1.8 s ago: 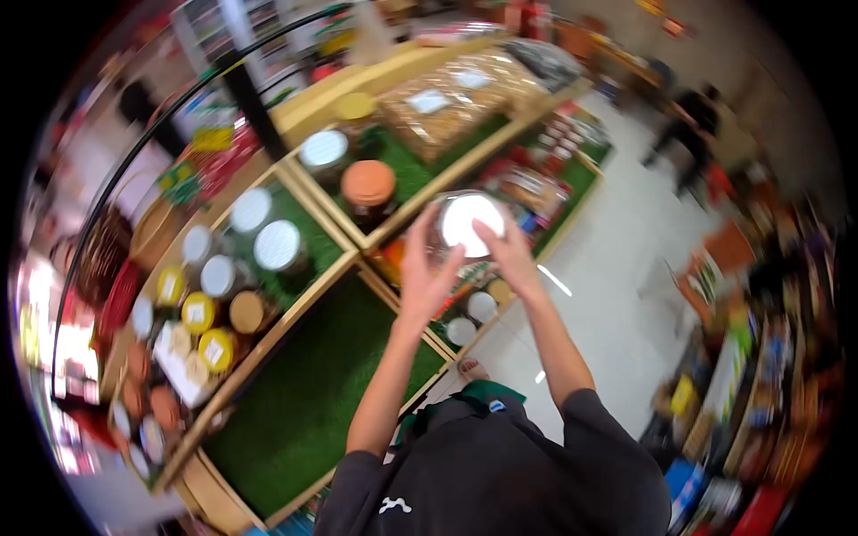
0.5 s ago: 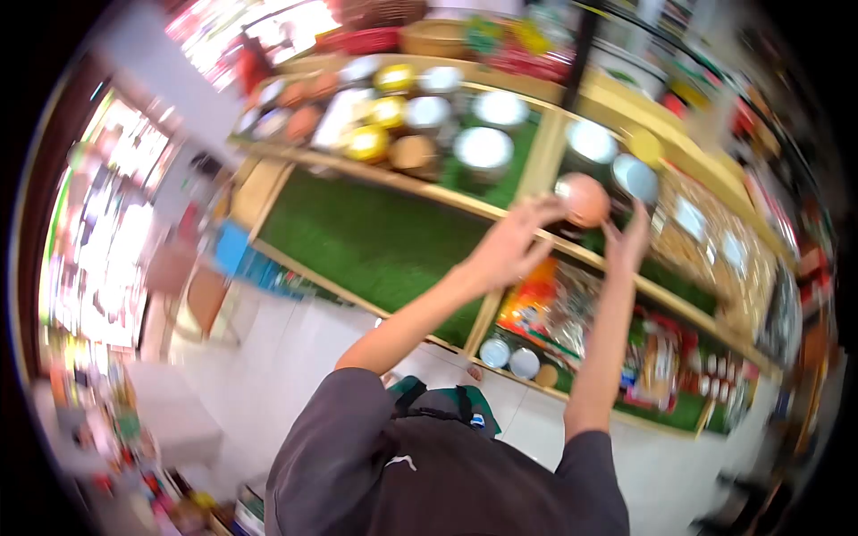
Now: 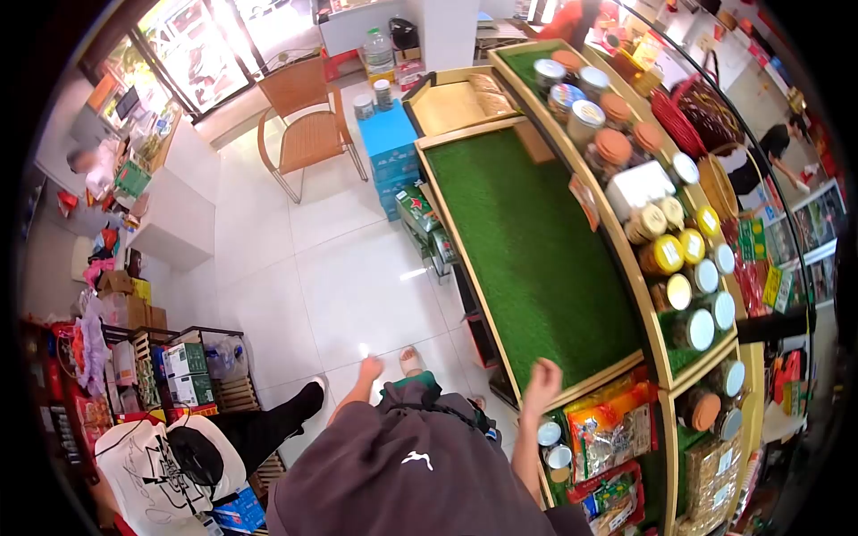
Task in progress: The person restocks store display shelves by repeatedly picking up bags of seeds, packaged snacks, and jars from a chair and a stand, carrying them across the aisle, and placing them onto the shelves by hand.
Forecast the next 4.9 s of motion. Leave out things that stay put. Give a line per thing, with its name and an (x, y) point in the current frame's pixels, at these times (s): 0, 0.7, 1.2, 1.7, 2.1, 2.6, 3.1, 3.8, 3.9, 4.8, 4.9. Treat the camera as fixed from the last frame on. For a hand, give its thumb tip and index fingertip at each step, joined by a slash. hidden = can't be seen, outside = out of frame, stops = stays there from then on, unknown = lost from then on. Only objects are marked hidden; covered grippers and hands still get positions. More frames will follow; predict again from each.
wide jar with patterned white lid: (363, 107) (363, 107) (363, 107) (363, 107) (363, 109) (349, 119) (345, 207) (394, 315) (424, 323) (668, 467) (679, 475)
left hand: (383, 359)/(377, 356) (329, 340)/(330, 347) (314, 199)/(312, 203) (342, 116)/(343, 121) (359, 107)/(363, 116) (349, 121)/(347, 129) (353, 202)/(363, 211) (406, 311)/(422, 319) (434, 319)/(448, 325) (665, 452)/(674, 439) (676, 457)/(688, 444)
right hand: (543, 368)/(545, 364) (467, 297)/(469, 301) (417, 175)/(417, 181) (391, 145)/(393, 151) (361, 120)/(368, 126) (351, 126)/(358, 133) (341, 209)/(349, 233) (387, 318)/(392, 341) (415, 327)/(419, 348) (656, 475)/(653, 471) (669, 482)/(666, 477)

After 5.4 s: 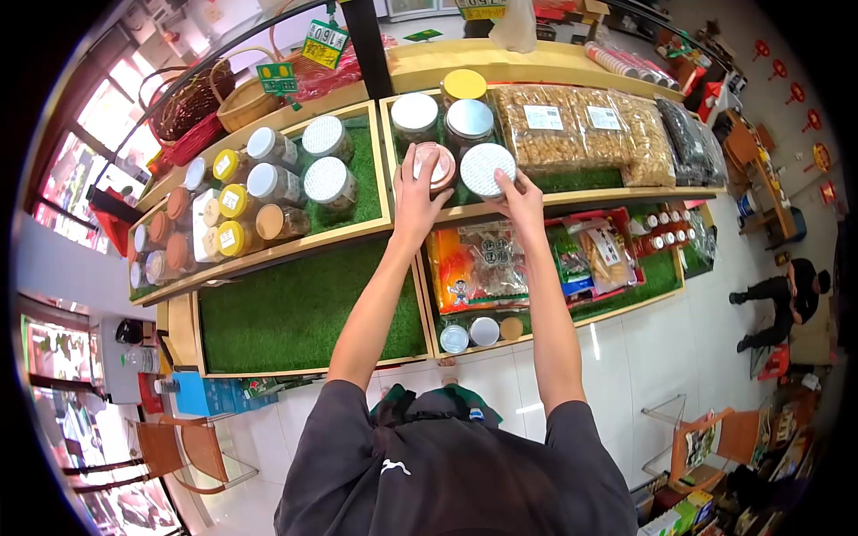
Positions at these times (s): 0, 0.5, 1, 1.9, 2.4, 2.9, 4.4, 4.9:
slim clear jar with plain white lid: (166, 386) (166, 386) (166, 386) (166, 386) (166, 386) (166, 386) (207, 454) (256, 501)
left hand: (448, 192)/(436, 152) (446, 192)/(438, 153) (381, 352)/(371, 333) (342, 511)/(345, 511) (257, 472)/(259, 471) (189, 430)/(193, 429) (204, 447)/(214, 437) (258, 493)/(271, 487)
right hand: (499, 173)/(504, 170) (489, 170)/(497, 176) (406, 330)/(405, 321) (287, 410)/(293, 402) (254, 393)/(261, 392) (196, 379)/(204, 380) (205, 455)/(212, 446) (258, 504)/(266, 495)

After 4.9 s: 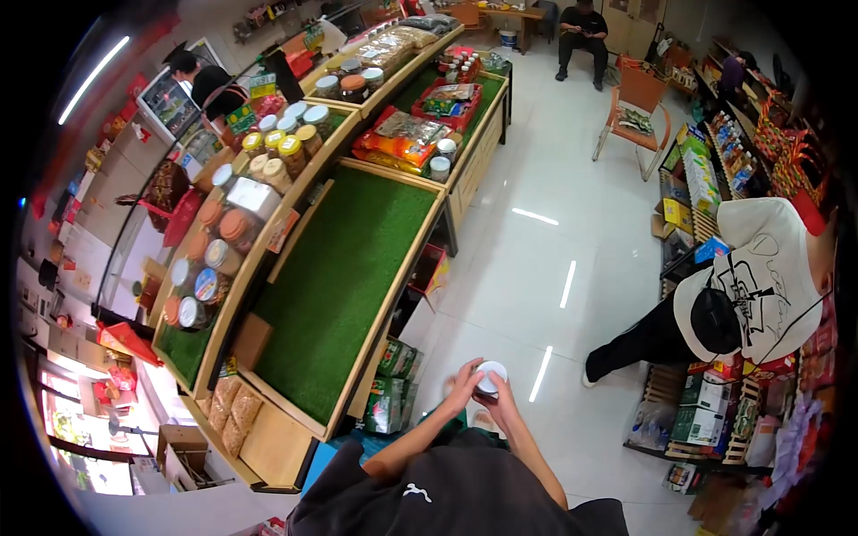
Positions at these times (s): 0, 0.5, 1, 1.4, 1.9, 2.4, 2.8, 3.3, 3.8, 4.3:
slim clear jar with plain white lid: (489, 381) (477, 273) (499, 188) (487, 110) (440, 60) (400, 49) (394, 50) (386, 61) stops
left hand: (479, 372)/(480, 360) (470, 268)/(463, 266) (494, 192)/(484, 185) (491, 113)/(471, 106) (448, 61)/(427, 59) (401, 44)/(390, 55) (394, 45)/(384, 56) (384, 58)/(379, 71) (392, 58)/(380, 69) (410, 79)/(411, 82)
right hand: (492, 372)/(487, 368) (481, 266)/(472, 273) (502, 185)/(503, 188) (493, 111)/(490, 115) (449, 57)/(444, 64) (402, 41)/(398, 52) (395, 43)/(391, 54) (387, 54)/(385, 65) (405, 41)/(407, 58) (394, 46)/(391, 54)

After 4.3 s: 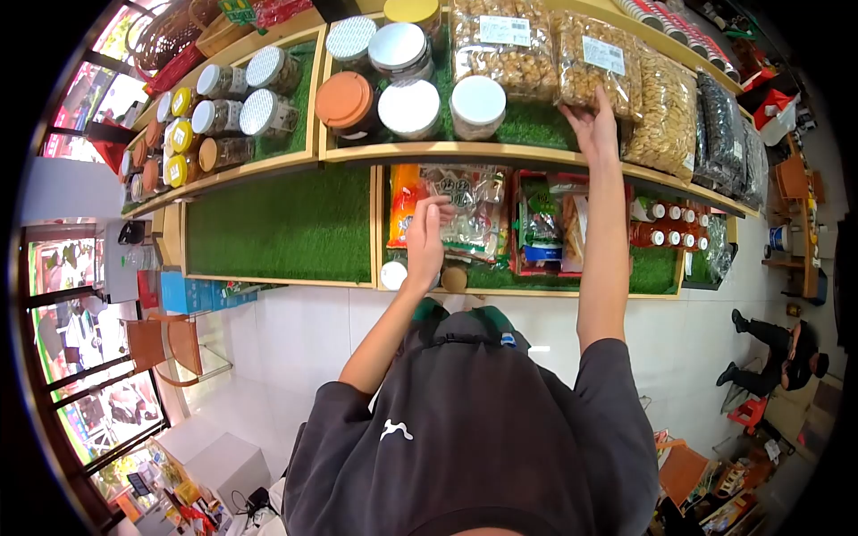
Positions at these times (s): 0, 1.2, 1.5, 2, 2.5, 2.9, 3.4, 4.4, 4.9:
left hand: (435, 207)/(446, 202) (395, 316)/(393, 313) (341, 361)/(343, 360) (334, 423)/(339, 422) (273, 364)/(279, 366) (229, 327)/(232, 325) (230, 359)/(236, 358) (110, 228)/(109, 220) (114, 221)/(113, 214)
right hand: (598, 88)/(584, 88) (526, 338)/(527, 339) (461, 319)/(466, 316) (329, 305)/(334, 290) (329, 282)/(337, 263) (234, 252)/(244, 242) (139, 222)/(146, 219) (124, 209)/(130, 192) (121, 223)/(125, 206)

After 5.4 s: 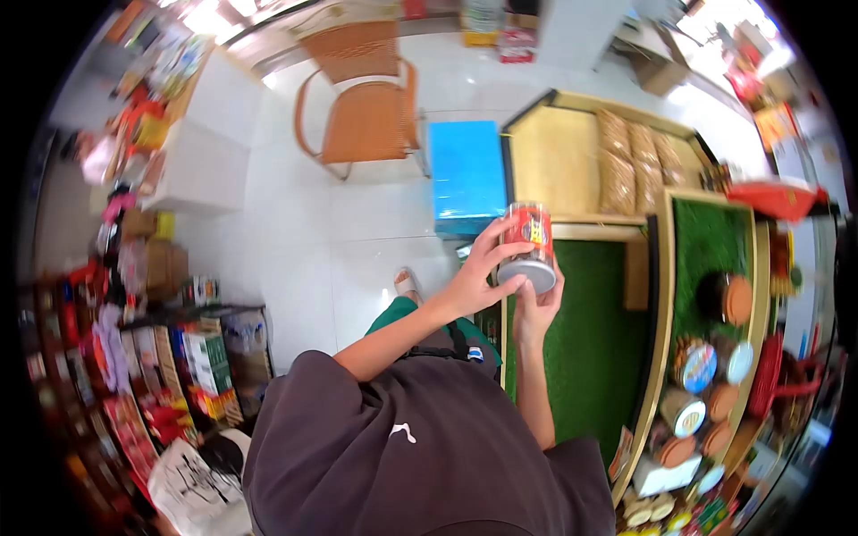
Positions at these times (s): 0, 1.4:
red-labeled canister with silver lid: (528, 248) (290, 220)
left hand: (521, 280)/(528, 247) (275, 208)/(277, 202)
right hand: (521, 279)/(548, 255) (289, 217)/(292, 198)

